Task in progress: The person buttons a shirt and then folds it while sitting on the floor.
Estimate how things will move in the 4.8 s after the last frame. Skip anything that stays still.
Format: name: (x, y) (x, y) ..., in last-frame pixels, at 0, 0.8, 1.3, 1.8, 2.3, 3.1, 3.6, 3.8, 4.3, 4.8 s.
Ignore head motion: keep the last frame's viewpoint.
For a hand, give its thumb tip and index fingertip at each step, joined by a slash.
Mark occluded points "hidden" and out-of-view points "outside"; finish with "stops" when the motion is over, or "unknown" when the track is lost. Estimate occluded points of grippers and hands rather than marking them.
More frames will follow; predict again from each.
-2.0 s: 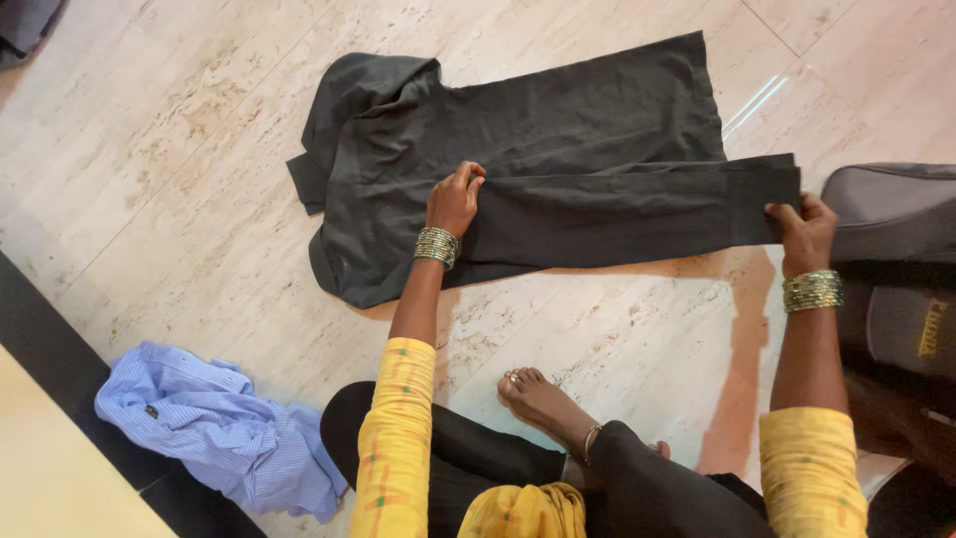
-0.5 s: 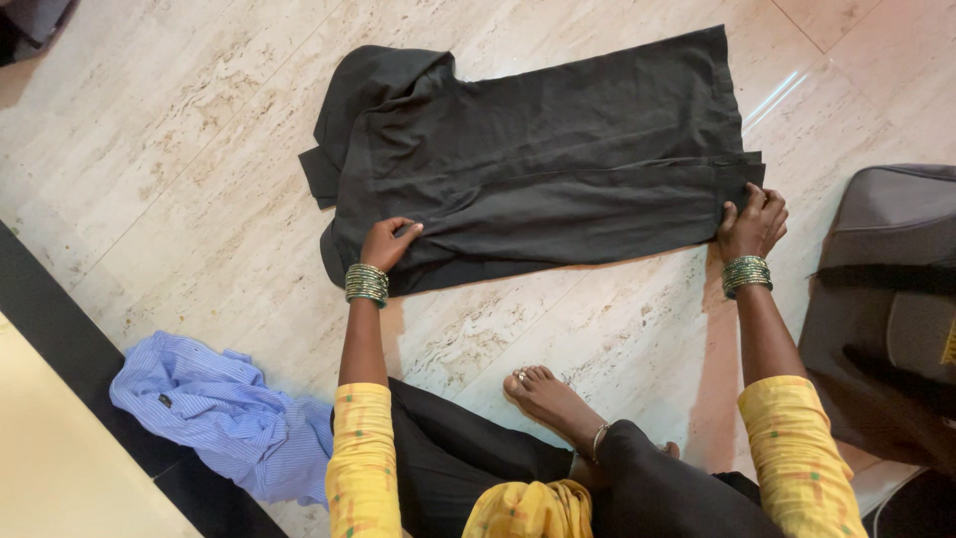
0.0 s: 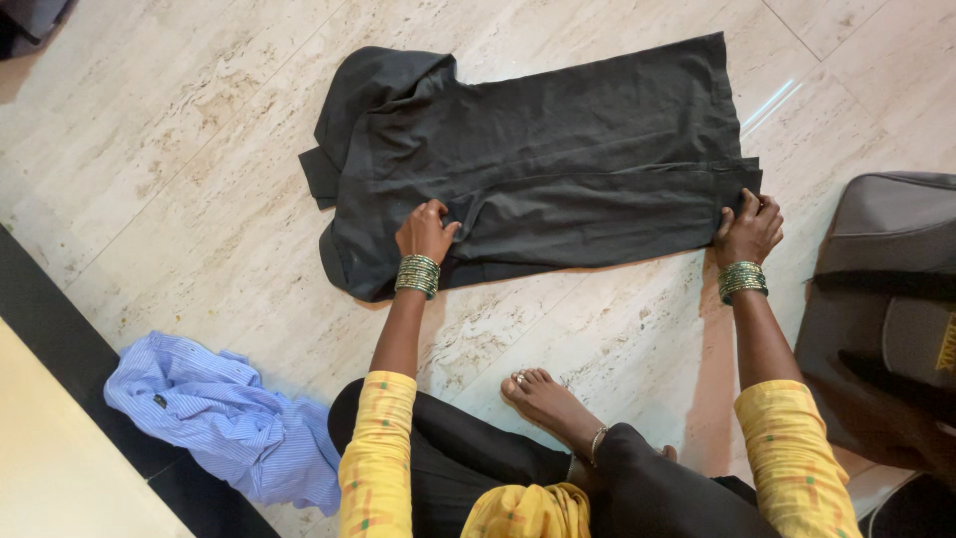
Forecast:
left hand: (457, 224)/(444, 213) (458, 222)/(452, 224) (438, 191)/(431, 192) (432, 211)/(411, 214) (426, 240)/(408, 241) (406, 222)/(404, 223) (490, 246)/(480, 212) (495, 252)/(464, 209) (478, 264)/(442, 217) (462, 281)/(418, 232)
right hand: (726, 208)/(746, 189) (727, 207)/(746, 191) (728, 208)/(746, 192) (672, 214)/(683, 201) (488, 265)/(483, 250) (495, 263)/(496, 246) (500, 281)/(489, 267) (515, 249)/(508, 237) (565, 223)/(573, 187) (645, 217)/(670, 185)

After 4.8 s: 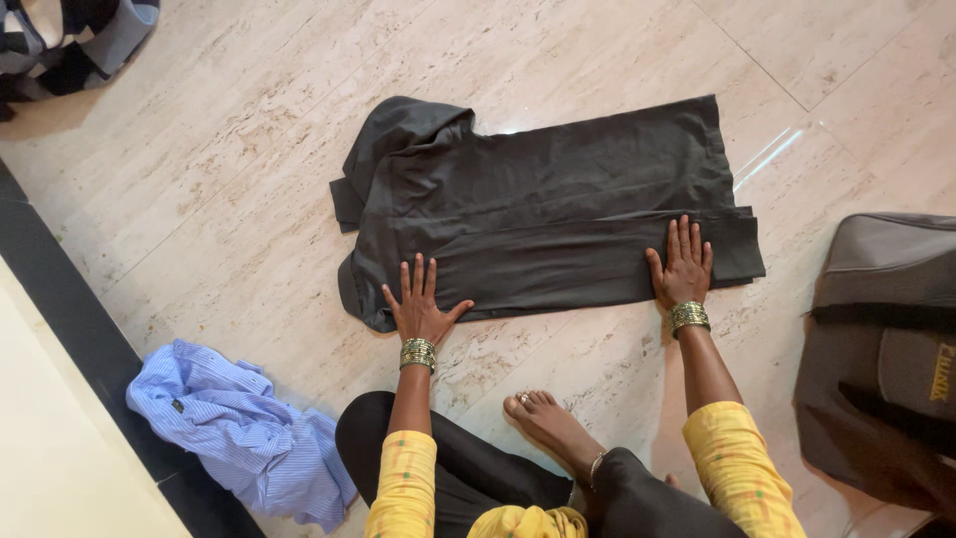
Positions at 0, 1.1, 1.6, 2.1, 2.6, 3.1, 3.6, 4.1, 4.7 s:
dark grey long-sleeved shirt: (541, 215) (543, 241) (543, 244) (544, 246) (543, 249) (542, 249) (545, 245) (541, 250) (540, 258)
left hand: (473, 307)/(432, 259) (540, 295)/(525, 260) (483, 297)/(468, 268) (482, 300)/(461, 270) (479, 301)/(459, 271) (479, 302)/(459, 273) (480, 294)/(450, 271) (503, 296)/(483, 267) (399, 233)/(387, 232)
right hand: (651, 250)/(675, 220) (547, 297)/(559, 255) (612, 279)/(628, 244) (656, 268)/(677, 238) (657, 269)/(677, 239) (657, 268)/(676, 238) (650, 270)/(671, 239) (623, 288)/(640, 253) (689, 229)/(700, 206)

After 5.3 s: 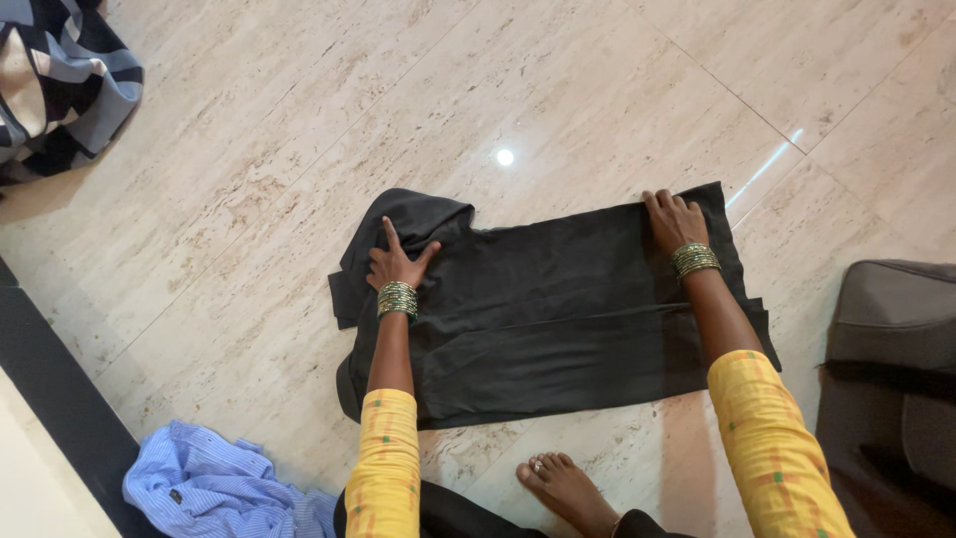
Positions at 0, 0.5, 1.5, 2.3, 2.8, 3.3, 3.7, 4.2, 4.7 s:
dark grey long-sleeved shirt: (547, 311) (549, 319) (556, 347) (562, 342) (554, 346) (560, 344) (556, 354) (556, 346) (558, 346)
left hand: (432, 243)/(383, 221) (411, 272)/(391, 264) (423, 359)/(404, 361) (424, 350)/(433, 362) (384, 332)/(388, 327) (388, 328)/(379, 327) (387, 330)/(390, 317) (389, 325)/(391, 316) (399, 331)/(394, 316)
right hand: (657, 211)/(648, 193) (683, 243)/(683, 232) (647, 357)/(641, 340) (460, 334)/(473, 322) (624, 356)/(603, 331) (689, 374)/(716, 397) (751, 409)/(697, 324) (772, 348)/(768, 296) (788, 328)/(775, 305)

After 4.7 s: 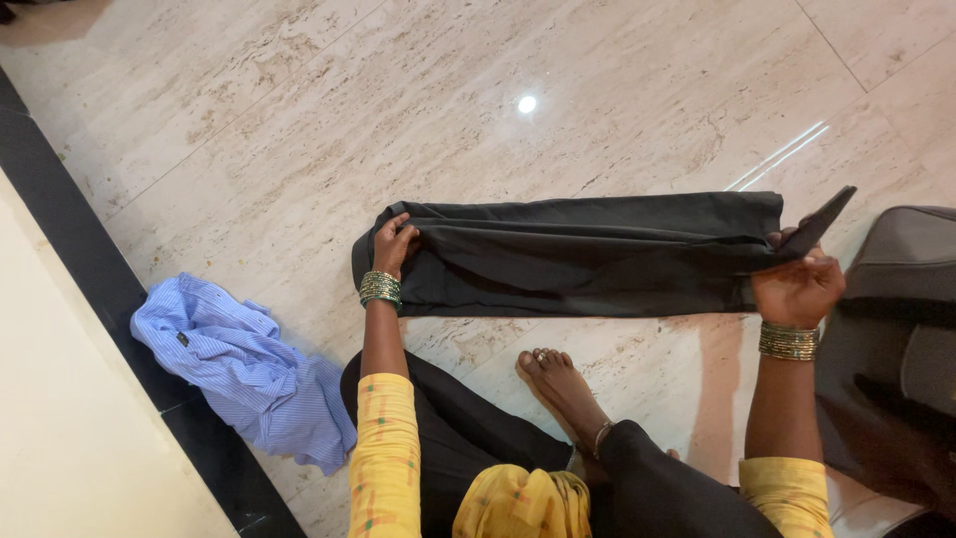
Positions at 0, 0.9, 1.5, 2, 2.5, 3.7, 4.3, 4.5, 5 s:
left hand: (415, 226)/(410, 213) (437, 242)/(404, 213) (538, 251)/(532, 222) (525, 261)/(491, 219) (495, 258)/(444, 222) (551, 264)/(529, 226) (491, 258)/(452, 228) stops
right hand: (813, 256)/(805, 231) (775, 229)/(797, 213) (628, 235)/(643, 210) (581, 261)/(609, 215) (662, 244)/(699, 212) (611, 255)/(636, 218) (661, 250)/(689, 217) (660, 251)/(689, 219) (691, 252)/(721, 221)

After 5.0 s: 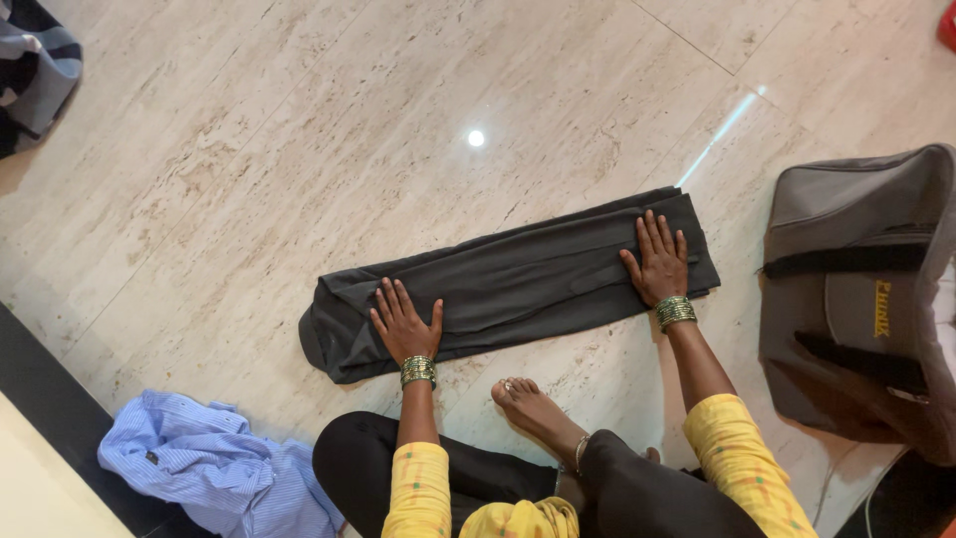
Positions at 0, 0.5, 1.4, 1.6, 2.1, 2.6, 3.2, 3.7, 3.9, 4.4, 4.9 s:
dark grey long-sleeved shirt: (511, 287) (509, 287) (507, 288) (504, 290) (509, 291) (497, 290) (458, 299) (460, 296) (457, 297) (453, 299) (507, 301)
left hand: (438, 299)/(395, 279) (441, 303)/(398, 278) (437, 304)/(394, 276) (437, 303)/(394, 276) (438, 304)/(395, 277) (508, 298)/(496, 276) (518, 280)/(527, 282) (551, 291)/(516, 284) (548, 294)/(502, 272) (553, 315)/(541, 279) (582, 339)/(580, 302)
right hand: (622, 251)/(642, 216) (677, 234)/(711, 222) (673, 257)/(696, 242) (664, 264)/(685, 252) (676, 265)/(678, 248) (637, 265)/(649, 234) (532, 321)/(534, 298) (528, 378)/(521, 357) (555, 347)/(555, 341) (583, 285)/(594, 260) (608, 287)/(627, 252)

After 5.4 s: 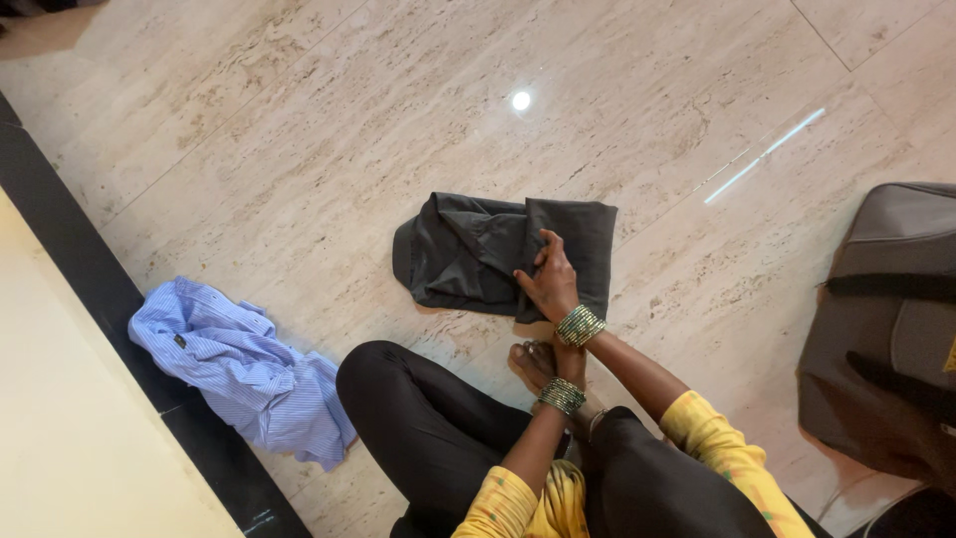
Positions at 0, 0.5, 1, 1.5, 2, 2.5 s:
dark grey long-sleeved shirt: (508, 257) (498, 245) (518, 221) (519, 224) (521, 225) (529, 228)
left hand: (582, 324)/(574, 317) (536, 303)/(518, 296) (525, 286)/(520, 255) (497, 286)/(507, 247) (478, 289)/(501, 253) (479, 281)/(496, 258)
right hand: (519, 274)/(544, 232) (528, 282)/(527, 242) (538, 279)/(534, 242) (548, 269)/(535, 235) (598, 247)/(560, 221) (602, 255)/(570, 233)

